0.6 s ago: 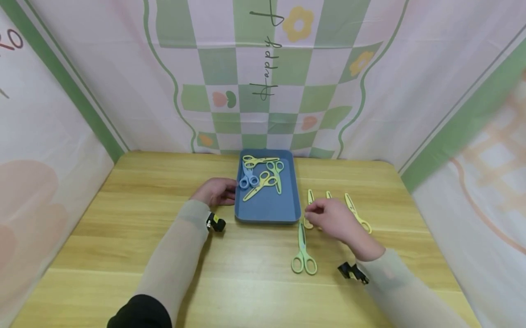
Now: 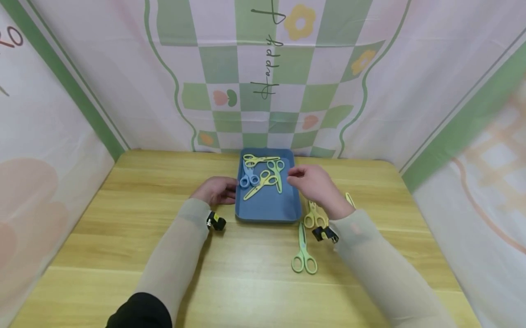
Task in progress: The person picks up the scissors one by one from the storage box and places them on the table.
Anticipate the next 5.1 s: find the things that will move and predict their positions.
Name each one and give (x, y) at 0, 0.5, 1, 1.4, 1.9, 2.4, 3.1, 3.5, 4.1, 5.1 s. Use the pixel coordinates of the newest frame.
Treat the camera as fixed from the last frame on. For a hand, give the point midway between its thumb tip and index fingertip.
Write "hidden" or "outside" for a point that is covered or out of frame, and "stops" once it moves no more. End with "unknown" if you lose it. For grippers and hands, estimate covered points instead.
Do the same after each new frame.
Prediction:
light blue scissors: (249, 174) (249, 174) (249, 174) (249, 174) (249, 174) (249, 174) (248, 174) (249, 176) (250, 179) (253, 185)
right hand: (298, 175) (288, 166) (278, 168) (276, 174) (268, 180) (271, 180) (272, 178) (273, 179) (273, 184) (272, 186)

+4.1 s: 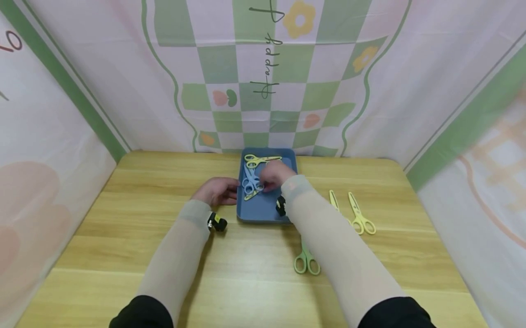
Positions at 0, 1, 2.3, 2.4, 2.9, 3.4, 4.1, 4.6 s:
light blue scissors: (251, 179) (254, 185) (266, 182) (269, 185) (279, 198) (283, 224) (280, 254) (280, 260)
right hand: (274, 184) (273, 186) (287, 189) (289, 191) (300, 206) (305, 230) (303, 260) (301, 267)

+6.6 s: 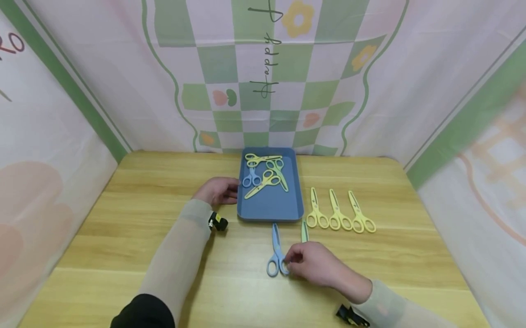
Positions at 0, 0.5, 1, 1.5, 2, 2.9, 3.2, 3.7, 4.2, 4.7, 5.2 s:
right hand: (297, 266) (299, 263) (302, 249) (310, 218) (310, 194) (288, 165) (285, 166) (280, 168) (282, 177) (278, 177) (282, 182)

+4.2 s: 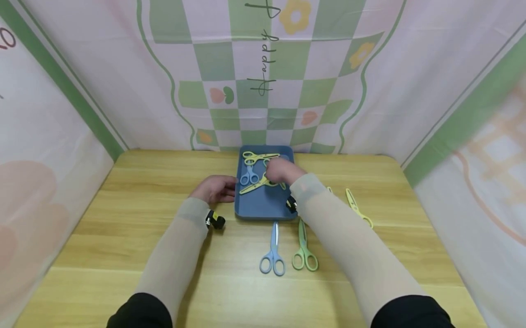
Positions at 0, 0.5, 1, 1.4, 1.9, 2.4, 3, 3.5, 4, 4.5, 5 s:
yellow scissors: (261, 183) (259, 185) (259, 186) (261, 187) (263, 187) (265, 187) (268, 190) (269, 189) (269, 185) (266, 189) (267, 209)
right hand: (279, 175) (276, 176) (280, 181) (282, 185) (281, 183) (284, 180) (287, 184) (288, 187) (288, 186) (285, 194) (287, 213)

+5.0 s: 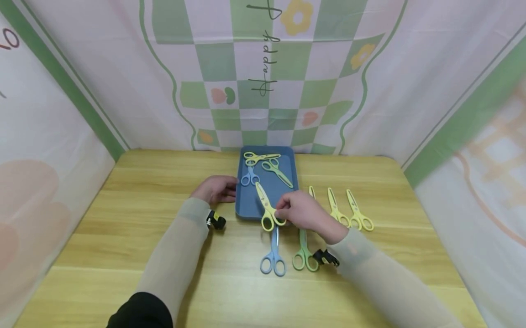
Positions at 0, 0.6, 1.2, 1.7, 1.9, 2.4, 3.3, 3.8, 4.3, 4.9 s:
yellow scissors: (268, 209) (265, 227) (259, 246) (255, 250) (254, 250) (248, 250) (244, 251) stops
right hand: (287, 213) (284, 232) (279, 249) (275, 254) (273, 254) (266, 257) (267, 259) (271, 243) (298, 198) (311, 184)

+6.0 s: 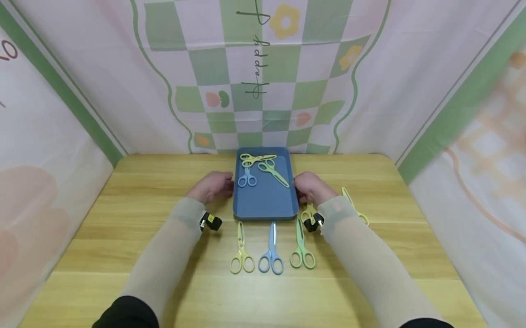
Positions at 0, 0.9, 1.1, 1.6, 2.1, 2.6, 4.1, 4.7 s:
light green scissors: (273, 171) (273, 171) (273, 171) (274, 178) (274, 178) (272, 176) (259, 169) (245, 175)
left hand: (245, 176) (277, 162) (276, 170) (274, 175) (281, 168) (272, 171) (268, 164) (249, 175)

